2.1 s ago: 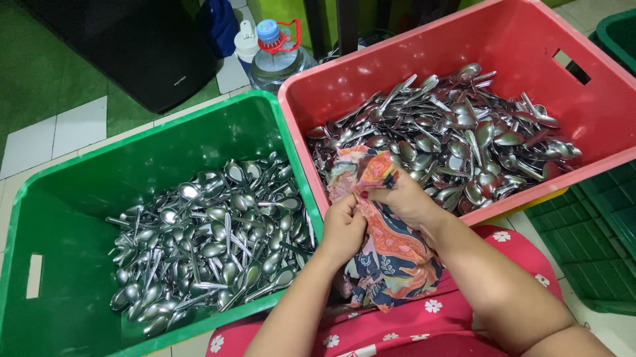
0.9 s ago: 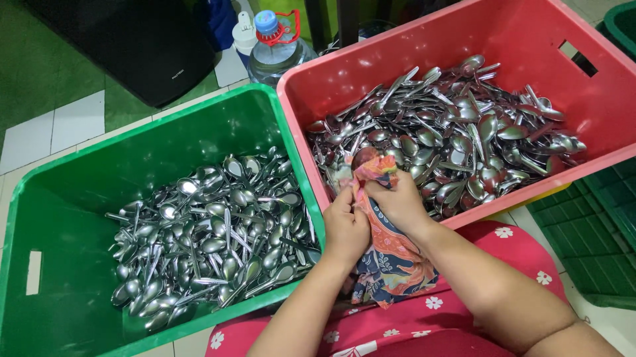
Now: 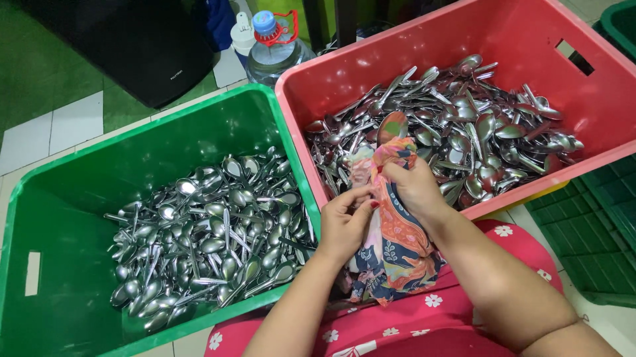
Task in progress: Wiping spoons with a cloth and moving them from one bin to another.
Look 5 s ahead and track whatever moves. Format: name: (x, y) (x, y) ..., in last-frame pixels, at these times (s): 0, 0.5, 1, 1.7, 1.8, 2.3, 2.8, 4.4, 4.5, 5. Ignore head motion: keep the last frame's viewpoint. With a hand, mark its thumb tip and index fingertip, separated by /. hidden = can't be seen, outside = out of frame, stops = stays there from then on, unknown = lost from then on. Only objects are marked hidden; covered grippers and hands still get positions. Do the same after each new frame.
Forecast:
floral cloth: (394, 228) (391, 239) (402, 256) (405, 232) (409, 237) (405, 234) (415, 214) (421, 206) (419, 205) (411, 211)
metal spoon: (390, 139) (377, 140) (305, 166) hidden hidden hidden hidden hidden hidden hidden
left hand: (380, 203)/(378, 191) (363, 198)/(348, 183) (405, 243)/(392, 243) (396, 236)/(386, 232) (394, 236)/(384, 235) (344, 148)/(345, 139) (356, 167)/(352, 170) (329, 169)/(336, 169) (330, 177)/(340, 178) (347, 211)/(348, 213)
right hand: (382, 170)/(381, 164) (377, 192)/(365, 176) (357, 197)/(359, 190) (417, 158)/(406, 163) (423, 181)/(417, 184) (434, 192)/(451, 194) (399, 160)/(400, 162) (408, 162)/(410, 164) (408, 162)/(409, 165) (404, 160)/(400, 161)

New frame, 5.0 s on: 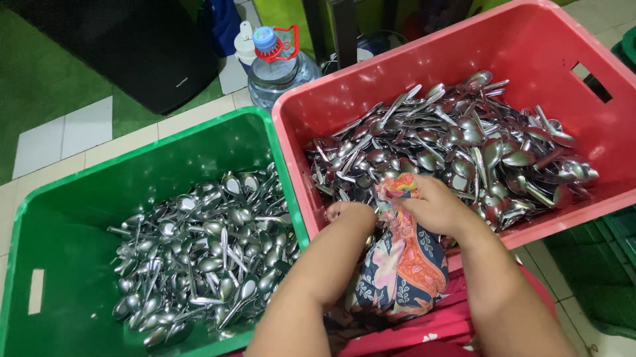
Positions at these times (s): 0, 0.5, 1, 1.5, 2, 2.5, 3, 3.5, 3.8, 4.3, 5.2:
floral cloth: (402, 256) (398, 265) (393, 239) (393, 228) (391, 251) (383, 260) (381, 273) (391, 263) (391, 266) (386, 263) (385, 256)
bunch of metal spoons: hidden hidden (340, 198) (320, 194) (339, 193) (332, 195) (338, 196) (353, 201) (354, 205) (346, 203) (342, 202)
metal spoon: hidden hidden hidden hidden hidden (353, 191) (360, 203) (368, 216) (368, 219) (362, 217) (362, 211)
left hand: (346, 231)/(346, 233) (354, 200)/(352, 200) (339, 206)/(351, 204) (332, 213)/(337, 205) (346, 218)/(350, 208) (347, 217)/(348, 214) (352, 218)/(355, 222) (359, 223)/(363, 233) (362, 228)/(365, 242) (356, 225)/(360, 238) (354, 229)/(357, 241)
right hand: (397, 201)/(393, 200) (397, 207)/(395, 202) (425, 155)/(409, 160) (473, 116)/(442, 112) (394, 174)/(401, 160) (385, 178)/(393, 168) (362, 203)/(374, 183) (374, 179)/(375, 173) (376, 177)/(377, 180) (368, 184)/(379, 169) (382, 176)/(386, 167)

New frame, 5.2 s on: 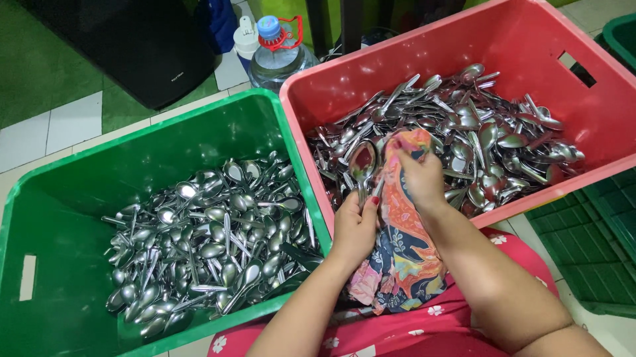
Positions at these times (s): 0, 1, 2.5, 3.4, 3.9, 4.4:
metal spoon: (379, 185) (409, 133) hidden hidden hidden hidden
left hand: (374, 200)/(376, 212) (372, 196)/(373, 206) (349, 195)/(366, 195) (372, 197)/(373, 203) stops
right hand: (395, 154)/(398, 146) (396, 149)/(399, 146) (392, 149)/(386, 165) (383, 182)/(389, 167) (398, 157)/(391, 156) (382, 176)/(382, 159)

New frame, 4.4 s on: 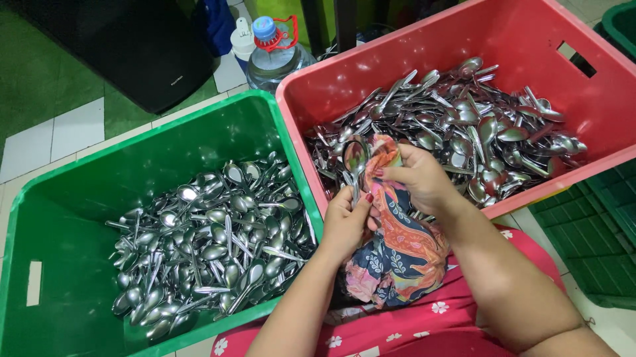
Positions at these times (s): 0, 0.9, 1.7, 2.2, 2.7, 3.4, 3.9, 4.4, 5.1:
right hand: (377, 175)/(377, 157) (375, 177)/(384, 142) (364, 169)/(371, 150) (376, 160)/(368, 151) (376, 154)/(379, 152) (361, 181)/(371, 158) (381, 153)/(384, 146) (403, 141)/(395, 147) (391, 152)/(384, 147)

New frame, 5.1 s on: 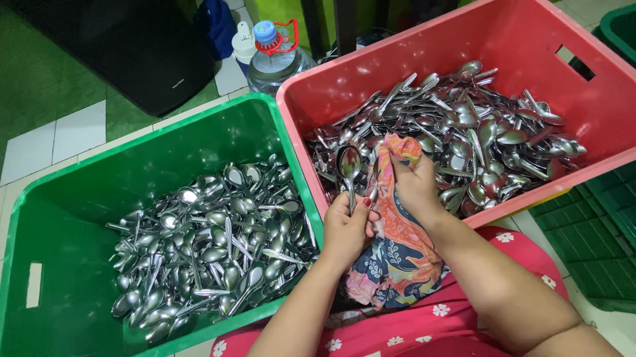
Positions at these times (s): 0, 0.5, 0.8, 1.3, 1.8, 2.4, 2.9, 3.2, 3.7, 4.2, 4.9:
floral cloth: (397, 230) (392, 237) (396, 230) (393, 238) (396, 228) (400, 224) (395, 240) (397, 234) (393, 256) (394, 223) (392, 232)
metal spoon: (374, 183) (375, 180) (376, 178) (380, 175) (383, 171) (406, 144) (405, 129) (399, 111) hidden hidden hidden
left hand: (367, 199)/(371, 206) (363, 195)/(368, 204) (367, 199)/(370, 208) (364, 195)/(367, 204) (361, 195)/(365, 202) (365, 199)/(367, 200) (362, 198)/(362, 201) (367, 202)/(365, 204) (346, 196)/(367, 197) (354, 192)/(360, 192) (364, 200)/(370, 208)
right hand: (391, 156)/(383, 151) (365, 178)/(370, 161) (390, 151)/(387, 151) (373, 174)/(369, 168) (389, 157)/(387, 150) (398, 154)/(400, 144) (365, 194)/(364, 174) (379, 182)/(376, 163) (362, 196)/(361, 185) (410, 142)/(390, 149) (373, 168)/(377, 153)

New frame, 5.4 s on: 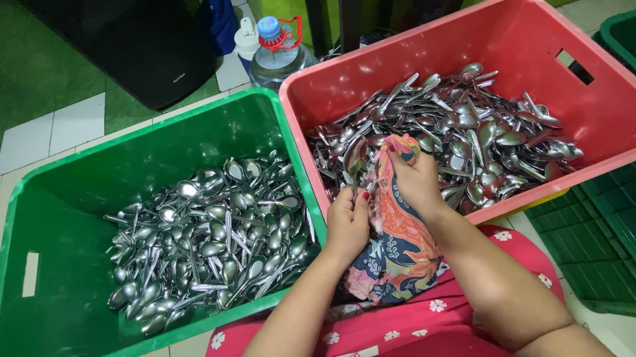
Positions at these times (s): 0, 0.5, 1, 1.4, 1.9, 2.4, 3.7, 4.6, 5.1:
metal spoon: (372, 184) (373, 186) (375, 187) (395, 169) (414, 140) (402, 129) hidden hidden hidden
right hand: (388, 151)/(384, 153) (368, 174)/(368, 165) (388, 160)/(388, 155) (402, 150)/(402, 145) (383, 170)/(383, 158) (378, 185)/(378, 167) (419, 133)/(405, 131) (418, 148)/(390, 130) (388, 163)/(388, 181)

